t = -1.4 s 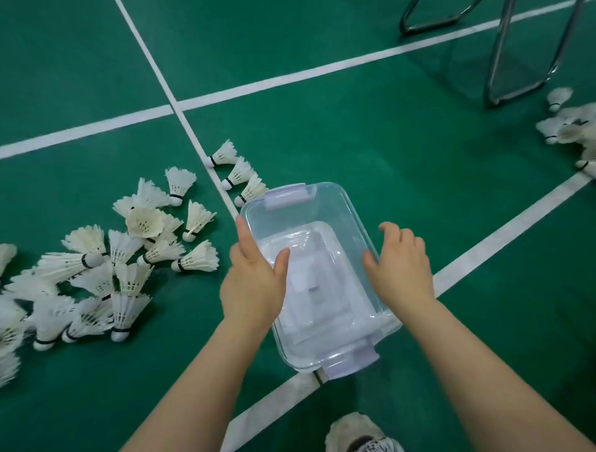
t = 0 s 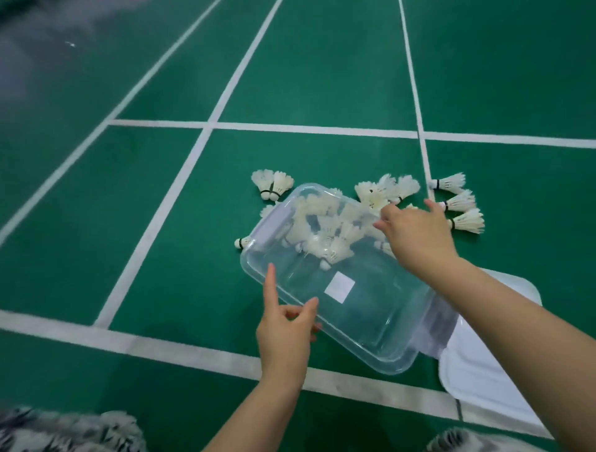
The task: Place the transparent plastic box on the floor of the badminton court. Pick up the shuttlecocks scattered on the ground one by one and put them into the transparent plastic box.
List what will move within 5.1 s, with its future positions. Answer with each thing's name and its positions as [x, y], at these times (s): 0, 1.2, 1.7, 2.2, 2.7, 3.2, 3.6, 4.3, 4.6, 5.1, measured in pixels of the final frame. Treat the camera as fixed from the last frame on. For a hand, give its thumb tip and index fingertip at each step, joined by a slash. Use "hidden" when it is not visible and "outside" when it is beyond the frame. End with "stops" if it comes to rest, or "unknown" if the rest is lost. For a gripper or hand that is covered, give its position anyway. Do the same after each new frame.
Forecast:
transparent plastic box: [345, 278] [320, 310] stops
left hand: [314, 298]/[272, 258] [305, 348]/[298, 361] [311, 250]/[306, 258] [296, 194]/[293, 213] [255, 184]/[265, 198] [256, 194]/[256, 204] [292, 210]/[299, 190] [334, 226]/[333, 198] [323, 224]/[321, 196] [313, 223]/[316, 196]
right hand: [378, 215]/[389, 219] [331, 254]/[338, 243] [346, 236]/[350, 216] [365, 239]/[350, 210] [392, 241]/[389, 200] [367, 224]/[368, 195] [353, 204]/[359, 193] [354, 228]/[358, 221] [354, 222]/[360, 223] [344, 219]/[347, 223]

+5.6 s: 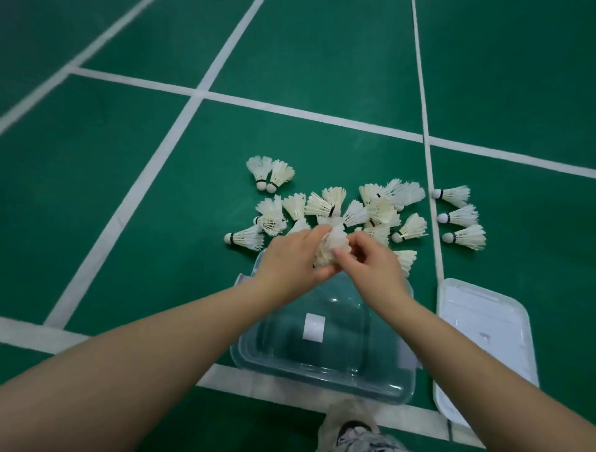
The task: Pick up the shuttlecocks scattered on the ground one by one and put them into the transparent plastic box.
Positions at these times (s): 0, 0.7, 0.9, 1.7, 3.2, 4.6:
cream feather shuttlecock: [332, 246] [303, 293] [297, 292] [310, 296] [306, 314] [279, 296]
cream feather shuttlecock: [404, 261] [404, 261] [404, 261] [404, 261] [405, 252] [303, 302]
left hand: [343, 259]/[332, 223] [296, 306]/[291, 275] [292, 307]/[287, 278] [309, 294]/[312, 269] [372, 274]/[365, 230] [301, 320]/[299, 283]
right hand: [334, 248]/[342, 258] [299, 298]/[302, 305] [294, 295]/[297, 305] [307, 294]/[307, 287] [399, 258]/[412, 243] [298, 309]/[305, 283]

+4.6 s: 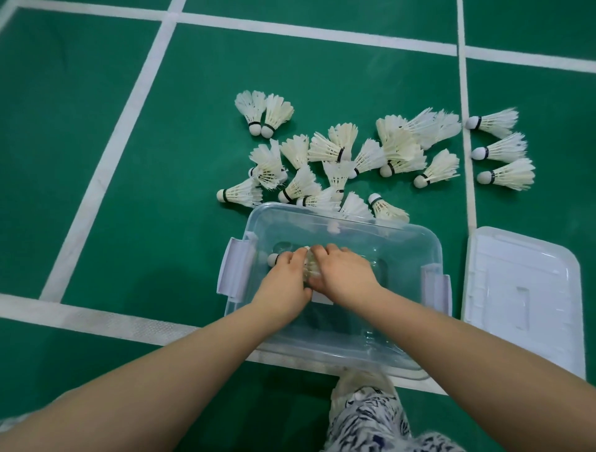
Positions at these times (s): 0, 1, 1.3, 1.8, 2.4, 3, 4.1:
cream feather shuttlecock: [281, 260] [304, 277] [314, 284] [314, 284] [314, 284] [314, 284] hidden
cream feather shuttlecock: [310, 266] [327, 262] [333, 289] [333, 289] [333, 289] [333, 289] [320, 293]
white feather shuttlecock: [351, 211] [351, 211] [351, 211] [351, 211] [356, 207] [417, 173] [357, 285]
left hand: [309, 284]/[306, 243] [320, 261]/[322, 222] [348, 192]/[355, 169] [348, 198]/[342, 173] [349, 196]/[340, 164] [329, 242]/[329, 209] [315, 297]/[310, 273]
right hand: [305, 272]/[312, 242] [326, 274]/[329, 229] [389, 190]/[384, 180] [377, 203]/[382, 183] [357, 212]/[359, 205] [436, 162]/[444, 171] [370, 276]/[370, 281]

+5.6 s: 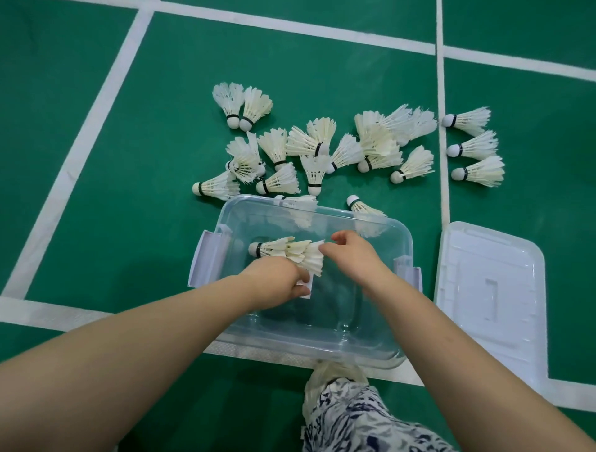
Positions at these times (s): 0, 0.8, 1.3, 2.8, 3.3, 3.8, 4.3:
cream feather shuttlecock: [295, 253] [292, 267] [292, 267] [295, 267] [300, 254] [297, 257] hidden
white feather shuttlecock: [313, 256] [309, 271] [309, 271] [313, 270] [317, 259] [315, 262] [320, 264]
cream feather shuttlecock: [377, 140] [377, 140] [372, 142] [334, 267] stops
left hand: [312, 285]/[306, 283] [344, 195]/[338, 146] [344, 184]/[325, 142] [272, 265]/[293, 233] [278, 257]/[295, 225] [291, 276]/[296, 227] [322, 250]/[327, 230]
right hand: [321, 244]/[329, 234] [361, 160]/[379, 139] [376, 149]/[377, 155] [348, 272]/[339, 267] [335, 270]/[323, 258] [322, 268]/[322, 260] [407, 165]/[397, 168]

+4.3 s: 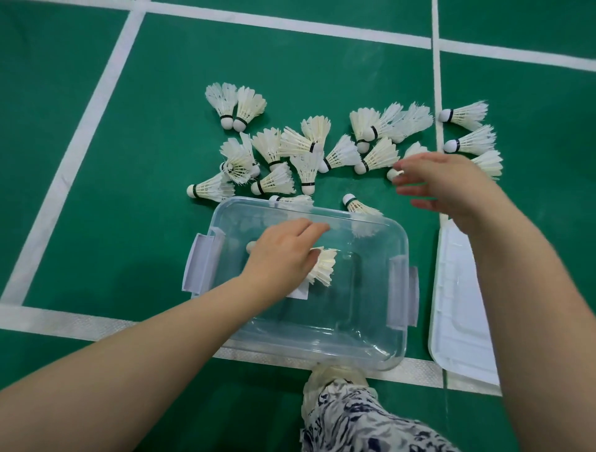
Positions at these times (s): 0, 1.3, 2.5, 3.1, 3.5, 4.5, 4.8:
white feather shuttlecock: [314, 266] [314, 266] hidden hidden hidden [311, 247] [311, 249]
cream feather shuttlecock: [362, 213] [409, 169] [356, 247] [331, 256] hidden hidden hidden
left hand: [315, 250]/[321, 231] [316, 229]/[320, 210] [314, 263]/[325, 238] [315, 259]/[323, 233] [319, 257]/[325, 230] [311, 284]/[318, 262] [311, 284]/[314, 265]
right hand: [399, 163]/[388, 166] [396, 182]/[409, 152] [364, 266]/[365, 241] [345, 261]/[337, 238] [339, 248]/[337, 236] [338, 258]/[332, 227] [330, 266]/[334, 228]

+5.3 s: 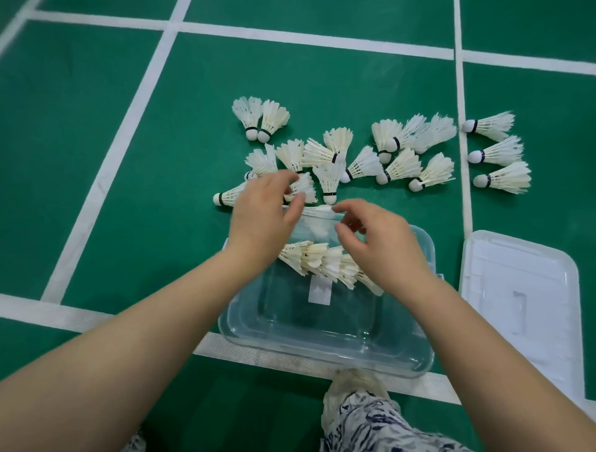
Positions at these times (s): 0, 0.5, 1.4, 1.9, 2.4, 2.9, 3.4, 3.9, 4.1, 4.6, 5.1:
white feather shuttlecock: [229, 197] [241, 197] [245, 192] [317, 200] [313, 282] [299, 311] [299, 311] [281, 308] stops
frayed white feather shuttlecock: [258, 171] [258, 171] [258, 171] [258, 171] [258, 171] [258, 171] [258, 171] [258, 171] [253, 181] [243, 204] [242, 205]
left hand: [301, 188]/[295, 174] [246, 208]/[233, 172] [254, 203]/[236, 177] [316, 228]/[307, 184] [312, 304]/[317, 254] [287, 300]/[306, 285] [288, 303]/[317, 285] [288, 220]/[300, 216] [236, 192]/[251, 172] [238, 233]/[250, 186] [242, 224]/[246, 196]
right hand: [336, 221]/[329, 205] [292, 202]/[295, 183] [285, 207]/[289, 186] [309, 227]/[333, 157] [298, 296]/[304, 239] [300, 316]/[307, 299] [311, 301]/[307, 283] [292, 224]/[288, 212] [275, 189]/[268, 171] [275, 189]/[270, 174] [277, 189]/[275, 174]

